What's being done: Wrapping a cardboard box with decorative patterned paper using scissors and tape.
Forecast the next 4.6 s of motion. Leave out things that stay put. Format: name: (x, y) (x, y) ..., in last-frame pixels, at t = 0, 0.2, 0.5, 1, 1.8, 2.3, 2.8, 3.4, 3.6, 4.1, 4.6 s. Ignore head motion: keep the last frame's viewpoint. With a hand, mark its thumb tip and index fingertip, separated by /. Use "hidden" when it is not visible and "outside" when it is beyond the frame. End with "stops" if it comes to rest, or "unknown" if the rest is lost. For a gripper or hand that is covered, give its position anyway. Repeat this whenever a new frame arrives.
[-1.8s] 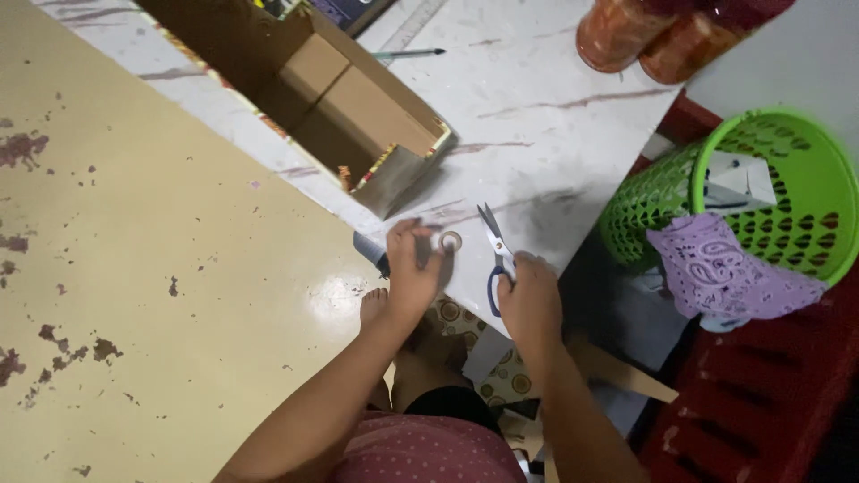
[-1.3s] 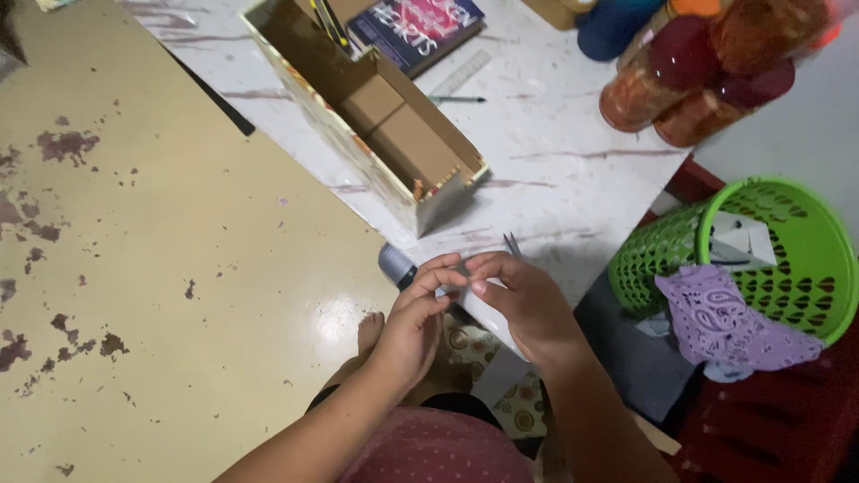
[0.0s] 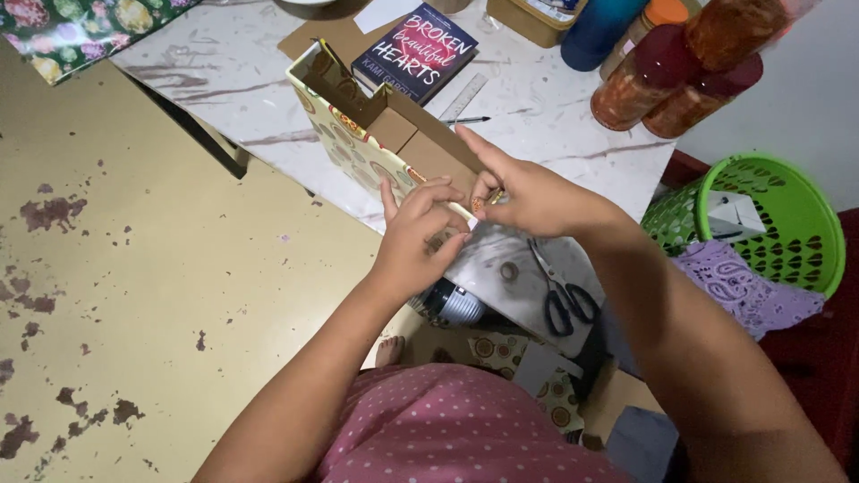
cardboard box with patterned paper: (392, 148) (389, 148) (382, 144) (373, 145) (371, 145) (376, 147) (371, 153) (372, 146) (374, 140) stops
left hand: (466, 241)/(461, 237) (476, 237)/(456, 234) (466, 227)/(444, 222) (462, 223)/(428, 198) (464, 221)/(424, 190) (452, 212)/(417, 187) (449, 241)/(427, 207) (450, 241)/(442, 230) (454, 242)/(440, 224) (456, 244)/(450, 235) (463, 239)/(461, 226)
right hand: (482, 217)/(461, 124) (477, 206)/(452, 125) (491, 193)/(483, 187) (476, 197)/(460, 197) (468, 202)/(439, 183) (470, 209)/(456, 182) (452, 211)/(449, 213) (456, 222)/(460, 228) (458, 230)/(461, 234) (454, 242)/(465, 240) (474, 250)/(468, 247)

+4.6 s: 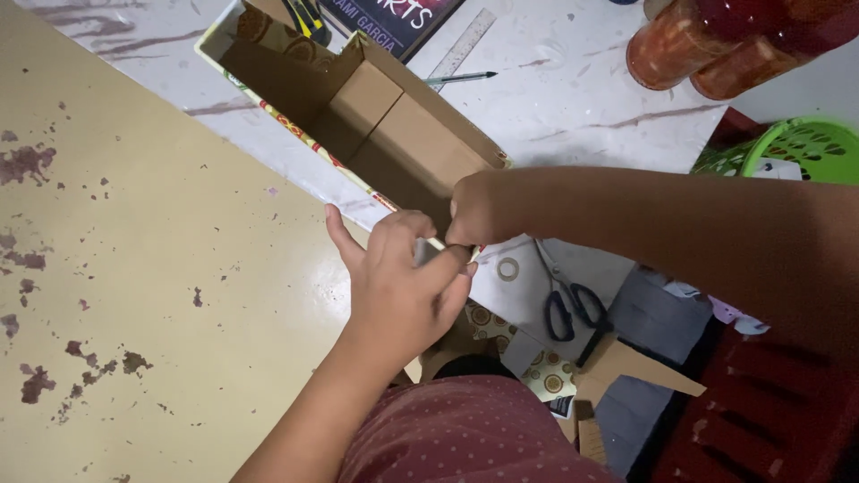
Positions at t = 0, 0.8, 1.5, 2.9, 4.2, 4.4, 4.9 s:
cardboard box with patterned paper: (356, 131) (350, 136) (345, 125) (351, 113) stops
blue-handled scissors: (560, 286) (560, 286) (560, 286) (560, 286) (551, 287) (559, 295) (595, 336)
small roll of clear tape: (507, 268) (507, 268) (507, 268) (541, 366) (576, 243) (567, 233) (622, 227)
left hand: (465, 273)/(463, 258) (467, 281)/(447, 276) (464, 290)/(454, 274) (534, 352)/(544, 358) (539, 239)/(540, 241) (539, 227)/(540, 227) (577, 223)/(585, 222)
right hand: (480, 256)/(473, 248) (462, 198)/(452, 156) (519, 284)/(514, 268) (561, 410)/(556, 387) (558, 313)/(582, 282) (567, 323)/(558, 301) (614, 380)/(583, 337)

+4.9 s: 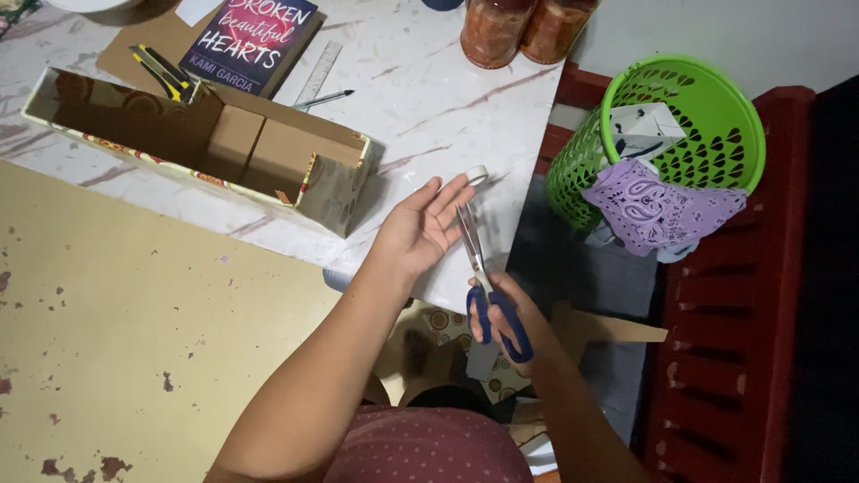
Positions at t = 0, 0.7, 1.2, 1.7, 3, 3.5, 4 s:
blue-handled scissors: (482, 279) (472, 269) (476, 264) (461, 243) (408, 267) stops
small roll of clear tape: (476, 176) (475, 175) (441, 198) (411, 238) (390, 256) stops
left hand: (432, 182)/(441, 180) (427, 185)/(434, 189) (422, 199)/(416, 201) (412, 240)/(387, 218) (285, 226)/(266, 193) (319, 219)/(313, 198) (315, 201)/(311, 201)
right hand: (493, 309)/(474, 284) (470, 293)/(464, 271) (465, 288)/(475, 266) (461, 269)/(482, 241) (310, 197)/(314, 196) (329, 191)/(306, 193) (326, 186)/(305, 183)

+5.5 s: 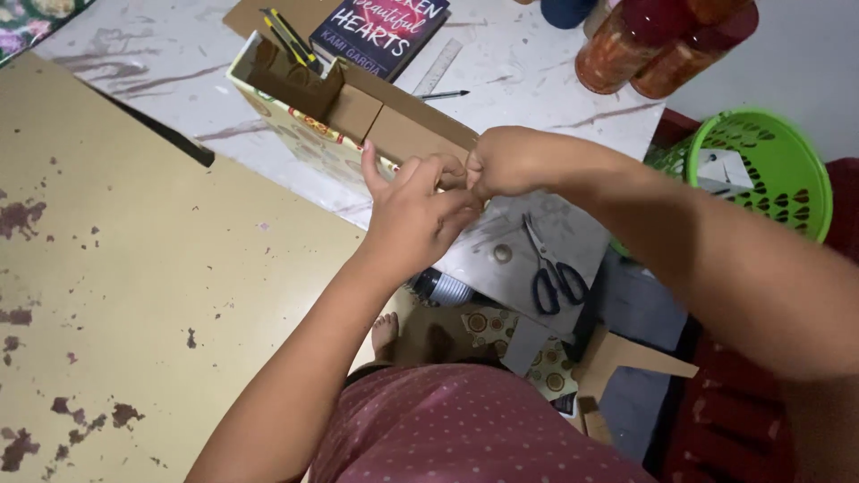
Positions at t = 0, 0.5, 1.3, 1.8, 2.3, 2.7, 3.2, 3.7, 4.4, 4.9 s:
cardboard box with patterned paper: (352, 123) (353, 130) (367, 136) (357, 139) (353, 156) (361, 154) (339, 194) (345, 184) (372, 172) (392, 191)
left hand: (475, 219)/(476, 206) (466, 224)/(453, 202) (465, 229)/(467, 215) (458, 234)/(459, 224) (459, 249)/(454, 239) (454, 243)/(453, 233) (313, 225)/(299, 221) (308, 266)/(308, 241) (344, 258)/(354, 238) (332, 265)/(329, 253)
right hand: (482, 202)/(486, 197) (474, 212)/(476, 207) (470, 199)/(477, 183) (485, 175)/(479, 177) (488, 175)/(469, 179) (491, 182)/(467, 178) (386, 295)/(377, 285) (543, 212)/(548, 179) (435, 298)/(422, 289) (475, 249)/(468, 233)

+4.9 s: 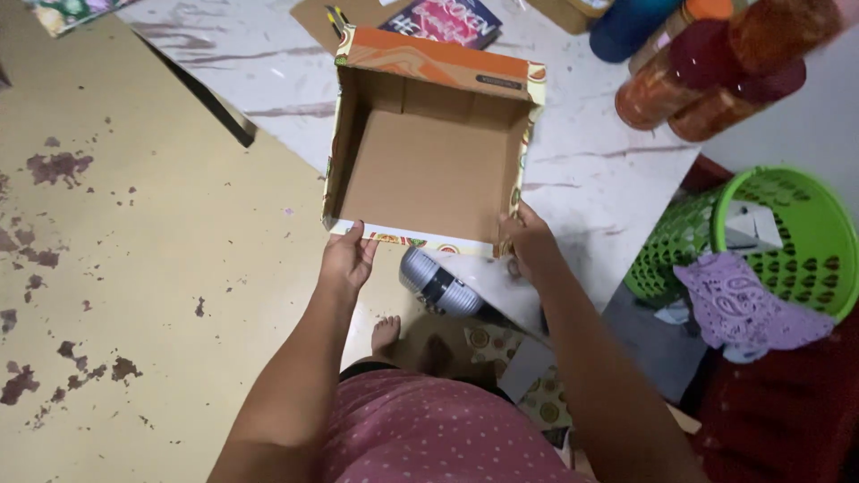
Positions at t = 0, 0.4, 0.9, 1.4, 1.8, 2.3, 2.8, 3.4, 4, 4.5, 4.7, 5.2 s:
cardboard box with patterned paper: (432, 148) (430, 137) (446, 114) (446, 114) (446, 114) (446, 114) (446, 114) (447, 110) (455, 114) stops
small roll of clear tape: (523, 244) (523, 244) (478, 270) (443, 261) (416, 239) (397, 232) (430, 210) (412, 205) (414, 209) (417, 210) stops
left hand: (358, 223)/(357, 212) (368, 215)/(367, 214) (389, 244)/(397, 240) (421, 254)/(429, 260) (404, 241)/(406, 242) (394, 239)/(398, 242) (337, 211)/(332, 209) (350, 213)/(346, 203) (353, 223)/(352, 212) (357, 222)/(354, 214) (357, 222)/(353, 215) (354, 213)/(351, 197)
right hand: (500, 220)/(495, 206) (526, 279)/(525, 272) (482, 280)/(481, 279) (458, 278)/(453, 266) (433, 253)/(428, 244) (414, 243)/(407, 236) (422, 218)/(436, 225) (401, 213)/(427, 219) (402, 216)/(424, 220) (404, 217)/(429, 221) (405, 214)/(429, 219) (410, 220)/(436, 219)

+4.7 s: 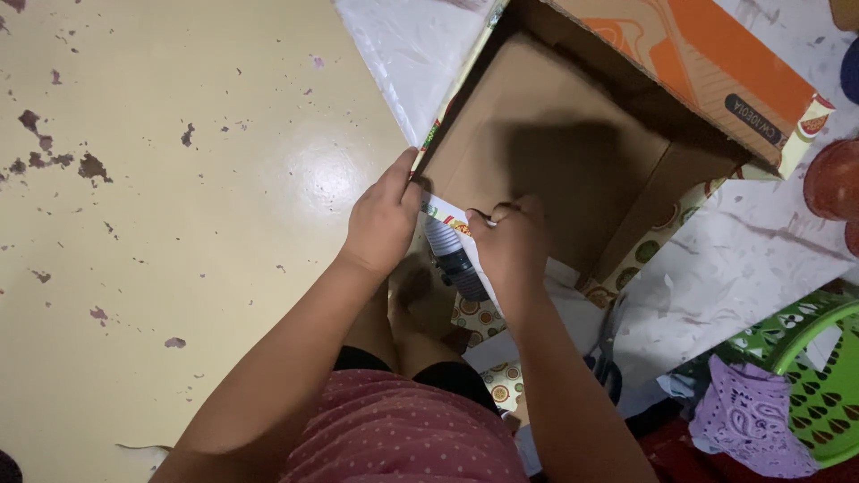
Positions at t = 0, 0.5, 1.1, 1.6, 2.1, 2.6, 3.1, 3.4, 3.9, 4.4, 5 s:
cardboard box with patterned paper: (611, 141) (612, 140) (597, 138) (565, 131) (551, 137) (550, 138) (543, 128) (546, 132) (543, 130) (542, 118) (542, 118)
small roll of clear tape: (491, 221) (491, 219) (485, 212) (520, 217) (538, 230) (533, 232) (533, 226) (572, 247) (616, 270) (607, 263) (610, 296)
left hand: (411, 199)/(410, 190) (413, 190)/(420, 174) (447, 234)/(437, 185) (476, 255)/(455, 190) (481, 259)/(458, 190) (483, 259)/(460, 190) (528, 283)/(508, 212) (529, 291)/(513, 215) (531, 285)/(521, 219) (605, 257)/(595, 252) (603, 292)/(594, 286)
right hand: (471, 212)/(494, 228) (470, 215)/(498, 224) (466, 205)/(489, 210) (503, 214)/(513, 219) (516, 229)/(543, 238) (518, 231)/(537, 234) (522, 224)/(538, 229) (561, 249)/(559, 244) (610, 272)/(615, 279) (613, 271)/(609, 271) (611, 315)/(618, 303)

